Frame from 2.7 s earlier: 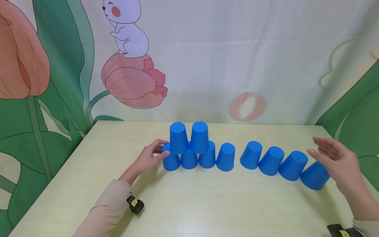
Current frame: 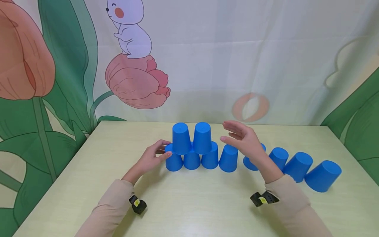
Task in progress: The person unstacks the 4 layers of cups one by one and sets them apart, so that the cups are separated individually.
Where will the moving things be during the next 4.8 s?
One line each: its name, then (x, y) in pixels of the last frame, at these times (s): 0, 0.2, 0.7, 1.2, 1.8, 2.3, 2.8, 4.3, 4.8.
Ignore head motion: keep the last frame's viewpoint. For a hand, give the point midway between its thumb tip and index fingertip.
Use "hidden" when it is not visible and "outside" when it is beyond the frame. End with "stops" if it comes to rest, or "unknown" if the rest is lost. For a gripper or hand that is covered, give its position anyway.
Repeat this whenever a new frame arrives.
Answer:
blue plastic cup: (202, 138) (202, 138) (202, 138) (202, 138) (205, 138) (212, 142) (222, 148) (258, 159) (262, 169)

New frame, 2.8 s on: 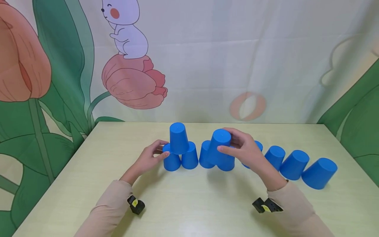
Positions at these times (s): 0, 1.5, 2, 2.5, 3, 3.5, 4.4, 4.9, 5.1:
blue plastic cup: (219, 147) (254, 158) (257, 167) stops
right hand: (217, 136) (250, 146) (254, 155) (254, 158) (259, 156) (261, 144) (226, 134) (205, 133) (197, 132)

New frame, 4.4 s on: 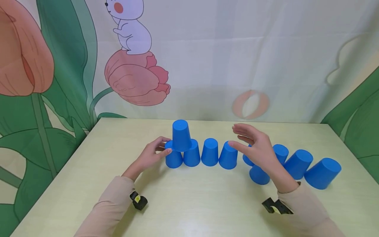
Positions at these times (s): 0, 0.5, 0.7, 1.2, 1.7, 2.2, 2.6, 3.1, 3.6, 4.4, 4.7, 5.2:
blue plastic cup: (181, 136) (181, 136) (181, 136) (181, 136) (181, 134) (180, 137) (184, 137) (191, 138) (200, 140) (218, 144) (227, 145) (241, 149)
right hand: (229, 132) (208, 131) (200, 130) (190, 128) (182, 127) (178, 130) (181, 131) (188, 133) (198, 134) (215, 137) (223, 138) (236, 140)

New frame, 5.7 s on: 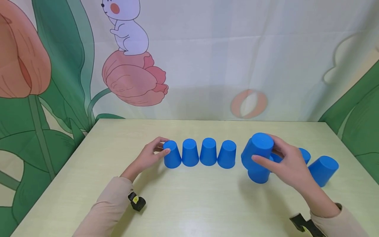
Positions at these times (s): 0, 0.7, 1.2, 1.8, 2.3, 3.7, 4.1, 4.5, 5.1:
blue plastic cup: (257, 152) (281, 158) (290, 161) (298, 169) (307, 175) (310, 182) stops
right hand: (252, 143) (276, 149) (284, 152) (291, 159) (299, 164) (310, 166) (304, 158) (284, 152) (257, 146)

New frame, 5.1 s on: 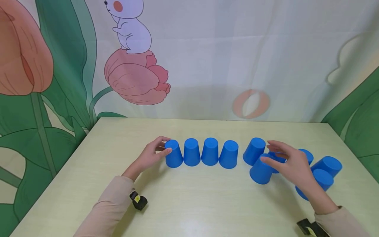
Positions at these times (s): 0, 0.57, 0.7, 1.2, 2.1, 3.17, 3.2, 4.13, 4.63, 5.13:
blue plastic cup: (229, 154) (229, 154) (229, 154) (229, 154) (230, 154) (242, 151) (243, 151) (273, 155) (288, 161) (295, 162)
right hand: (259, 146) (238, 143) (235, 142) (227, 142) (227, 143) (241, 138) (242, 138) (273, 140) (286, 145) (294, 148)

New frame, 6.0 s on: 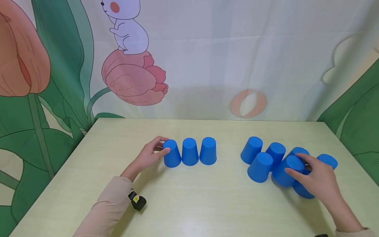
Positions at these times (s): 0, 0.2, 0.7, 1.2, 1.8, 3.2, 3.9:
right hand: (282, 159) (280, 159) (279, 160) (280, 160) (269, 152) (212, 143) (206, 141)

